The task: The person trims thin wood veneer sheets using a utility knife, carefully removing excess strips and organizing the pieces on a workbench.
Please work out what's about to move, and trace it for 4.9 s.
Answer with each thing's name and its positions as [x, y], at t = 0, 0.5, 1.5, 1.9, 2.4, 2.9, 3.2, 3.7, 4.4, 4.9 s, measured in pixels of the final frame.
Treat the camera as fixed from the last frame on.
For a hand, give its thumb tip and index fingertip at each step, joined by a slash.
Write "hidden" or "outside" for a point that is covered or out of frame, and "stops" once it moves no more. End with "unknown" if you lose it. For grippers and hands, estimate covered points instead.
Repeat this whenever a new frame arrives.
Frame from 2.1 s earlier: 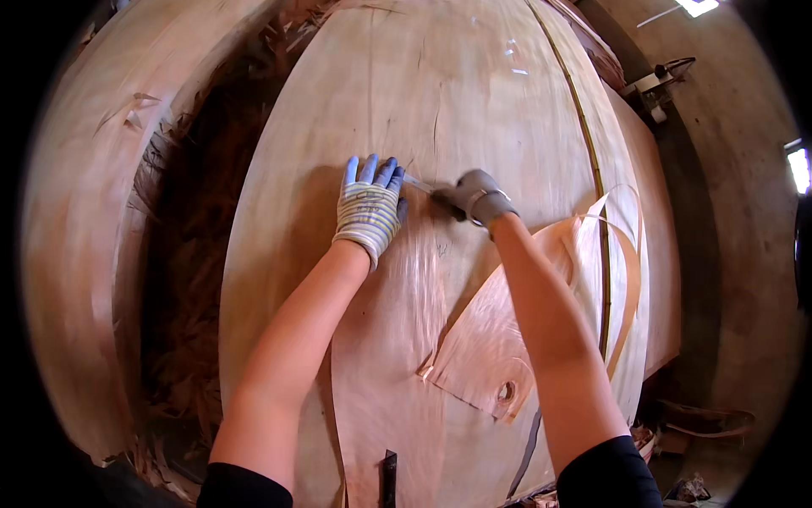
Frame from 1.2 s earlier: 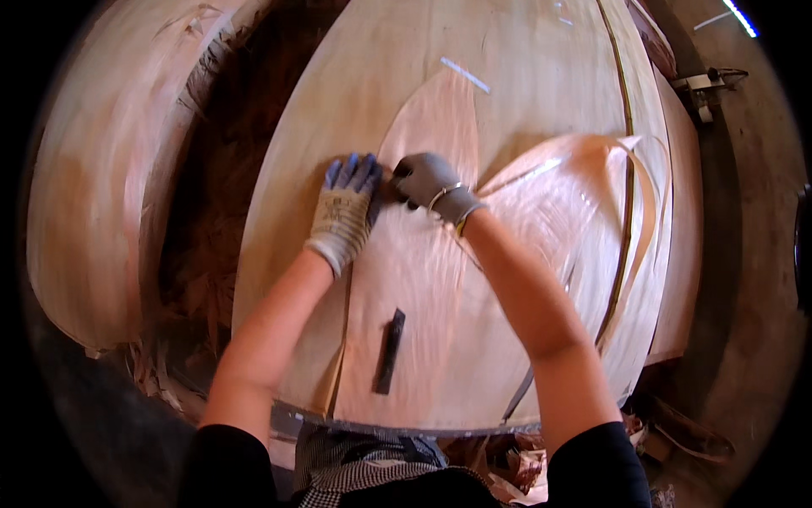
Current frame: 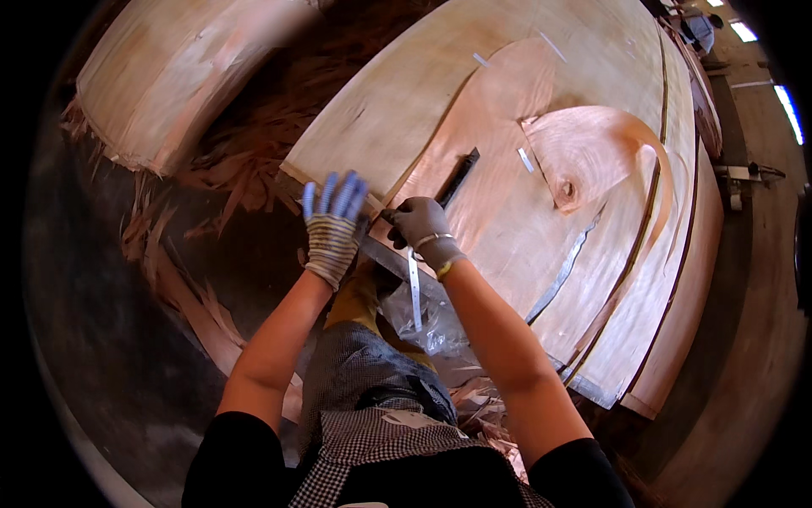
black utility knife: [457, 178] [457, 178] [457, 178] [457, 178] [457, 178] [457, 178] [460, 179] [559, 268] [631, 285] [535, 330]
large forked veneer sheet with a knot: [584, 146] [584, 146] [584, 146] [584, 146] [584, 146] [584, 146] [584, 146] [584, 146] [619, 209] [610, 281]
white paper tape strip: [415, 290] [441, 270] [530, 160] [552, 109] [524, 161] [480, 235] stops
left hand: [361, 216]/[363, 183] [422, 254]/[431, 236] [436, 161]/[438, 150] [533, 108]/[548, 95] [520, 159]/[533, 136] [462, 243]/[474, 224] [435, 207]/[437, 178] [465, 266]/[482, 242] [589, 198]/[602, 162] [619, 264]/[619, 247]
right hand: [388, 212]/[391, 223] [466, 281]/[471, 282] [533, 136]/[529, 138] [549, 112]/[550, 118] [563, 171]/[561, 168] [479, 235]/[488, 243] [485, 291]/[489, 294] [537, 261]/[535, 256] [610, 284]/[608, 286] [531, 342]/[534, 335]

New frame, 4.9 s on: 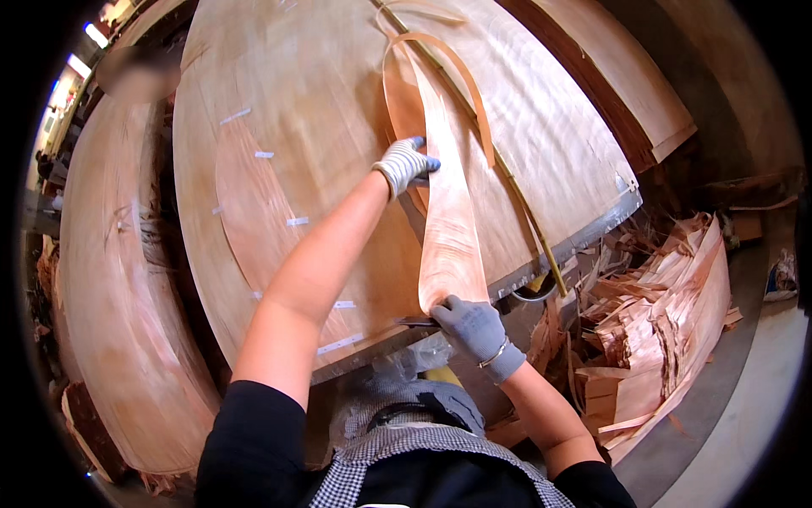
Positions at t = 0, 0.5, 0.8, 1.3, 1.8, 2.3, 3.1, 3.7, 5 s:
black utility knife: [421, 323] [423, 323] [507, 298] [471, 298] [482, 283] [447, 245] [398, 226] [393, 147] [411, 264]
large forked veneer sheet with a knot: [444, 190] [407, 188] [378, 195] [388, 201] [386, 176] [374, 166] stops
left hand: [444, 157]/[435, 139] [357, 198]/[348, 177] [334, 210]/[317, 187] [360, 208]/[344, 174] [404, 235]/[406, 201] [413, 230]/[429, 207] [387, 145]/[384, 122] [394, 165]/[385, 121] [336, 174]/[297, 142]
right hand: [446, 318]/[440, 313] [438, 332]/[436, 319] [502, 302]/[513, 290] [460, 306]/[467, 298] [467, 296]/[472, 296] [442, 259]/[445, 254] [407, 247]/[412, 245] [408, 164]/[413, 162] [423, 278]/[425, 272]

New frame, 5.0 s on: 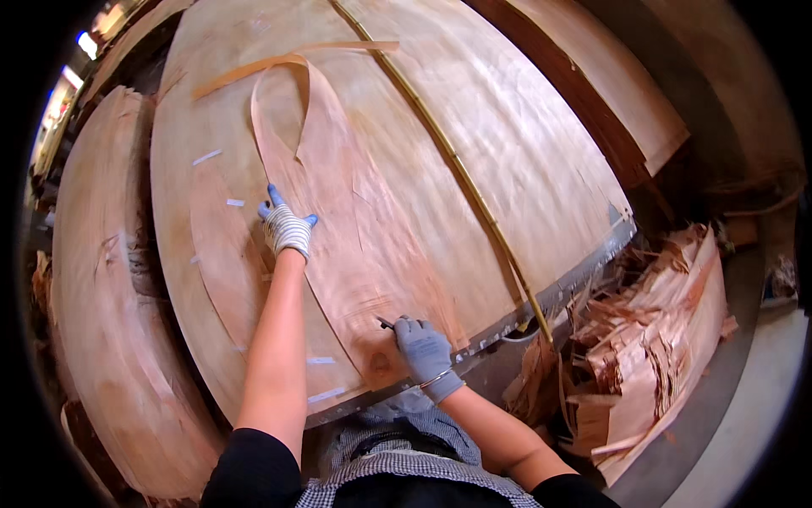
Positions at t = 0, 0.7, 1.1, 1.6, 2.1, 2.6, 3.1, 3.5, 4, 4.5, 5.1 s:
black utility knife: [387, 324] [378, 330] [379, 325] [513, 293] [599, 278] [566, 105] [650, 161] [645, 247] [637, 209] [697, 139] [640, 268]
large forked veneer sheet with a knot: [349, 216] [414, 155] [527, 100] [503, 92] [503, 92] [461, 85] [573, 111] [570, 143] [578, 143] [578, 104] [569, 188]
left hand: [311, 219]/[269, 186] [388, 47]/[388, 51] [373, 142]/[375, 142] [369, 386]/[366, 372] [528, 376]/[527, 361] [604, 282]/[597, 272] [607, 252]/[596, 242] [611, 228]/[589, 227] [565, 219]/[546, 210] [546, 154]/[535, 158] [557, 220]/[534, 212]
right hand: [401, 335]/[403, 328] [399, 338]/[397, 331] [397, 330]/[394, 326] [512, 309]/[507, 297] [599, 287]/[595, 275] [565, 107]/[567, 96] [640, 156]/[637, 162] [633, 239]/[632, 240] [629, 212]/[628, 213] [692, 145]/[684, 140] [635, 271]/[637, 272]

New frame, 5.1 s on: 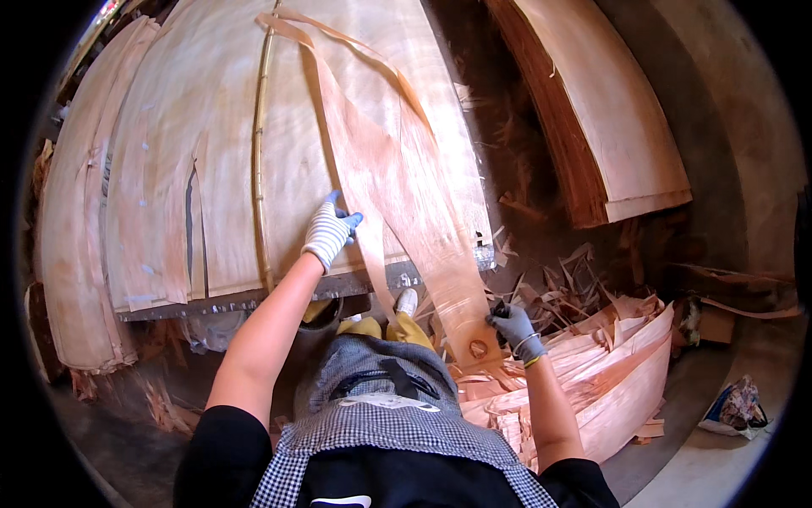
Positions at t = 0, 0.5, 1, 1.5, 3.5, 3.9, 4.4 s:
black utility knife: [499, 317] [505, 303] [525, 296] [452, 257] [444, 269] [396, 142] [432, 167]
large forked veneer sheet with a knot: [400, 184] [419, 187] [407, 169] [391, 172] stops
left hand: [362, 215]/[347, 201] [418, 220]/[416, 186] [443, 216]/[450, 191] [447, 234]/[462, 210] [389, 148]/[378, 122] [394, 155]/[381, 119] [426, 178]/[443, 149]
right hand: [488, 318]/[492, 320] [492, 308]/[494, 308] [517, 304]/[520, 299] [459, 265]/[459, 257] [460, 297]/[463, 289] [409, 154]/[412, 150] [448, 182]/[450, 177]

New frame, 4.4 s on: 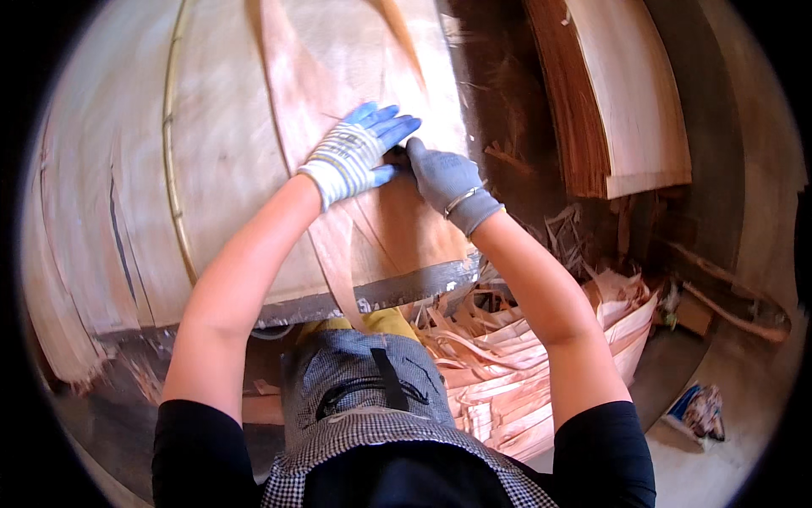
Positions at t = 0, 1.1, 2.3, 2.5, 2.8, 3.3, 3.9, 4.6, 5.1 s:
black utility knife: [398, 152] [380, 221] [363, 212] [378, 217] [405, 227] [401, 247] stops
large forked veneer sheet with a knot: [324, 127] [307, 78] outside outside outside outside hidden hidden hidden
long white paper tape strip: hidden hidden hidden hidden hidden hidden [198, 343] [198, 337] [199, 367]
left hand: [391, 163]/[416, 122] [310, 28]/[306, 37] [377, 194]/[393, 162] [315, 361]/[314, 334] [236, 384]/[233, 372] [208, 350]/[208, 346] [207, 356]/[205, 349] [204, 339]/[203, 340] [226, 389]/[224, 372]
right hand: [422, 166]/[425, 158] [393, 237]/[401, 233] [384, 225]/[383, 224] [398, 226]/[399, 216] [419, 235]/[426, 210] [264, 399]/[254, 390] [255, 391]/[255, 377] [261, 386]/[263, 374] [232, 395]/[233, 386]

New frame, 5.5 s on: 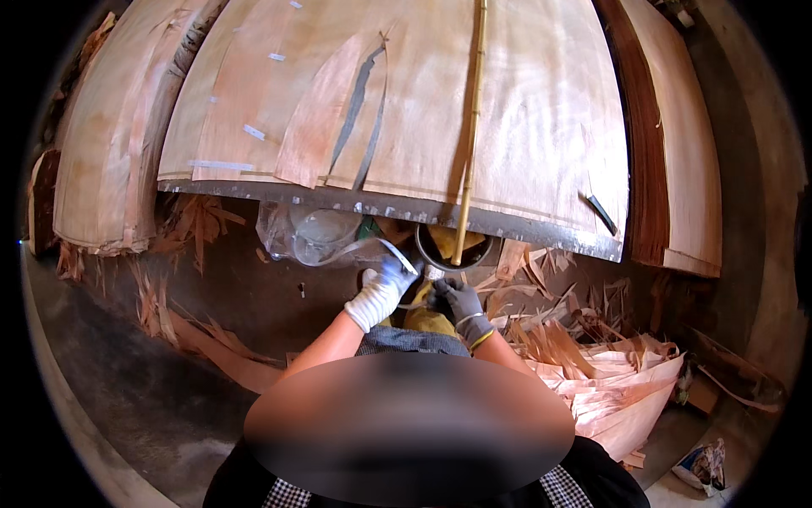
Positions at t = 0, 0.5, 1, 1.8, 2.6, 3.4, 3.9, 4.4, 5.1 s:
small pointed veneer patch: [320, 117] [320, 117] [320, 117] [320, 117] [320, 117] [319, 149] [408, 110] [363, 126] [361, 132]
narrow veneer sliver: [360, 127] [360, 127] [360, 127] [360, 127] [360, 127] [360, 127] [352, 143] [325, 237] [325, 237]
long white paper tape strip: [381, 246] [348, 289] [381, 259] hidden [415, 240] [356, 194] [406, 232] [410, 233] [421, 209]
left hand: [392, 265]/[404, 256] [443, 257]/[434, 250] [435, 248]/[432, 240] [421, 277]/[410, 246] [331, 161]/[298, 138] [302, 195]/[311, 201] [354, 229]/[349, 201] [275, 187]/[273, 170] [374, 78]/[378, 58]
right hand: [439, 280]/[433, 281] [468, 244]/[473, 244] [460, 250]/[462, 242] [536, 289]/[532, 293] [459, 221]/[451, 205] [354, 202]/[349, 204] [400, 169]/[399, 168] [363, 178]/[365, 185] [466, 151]/[464, 150]

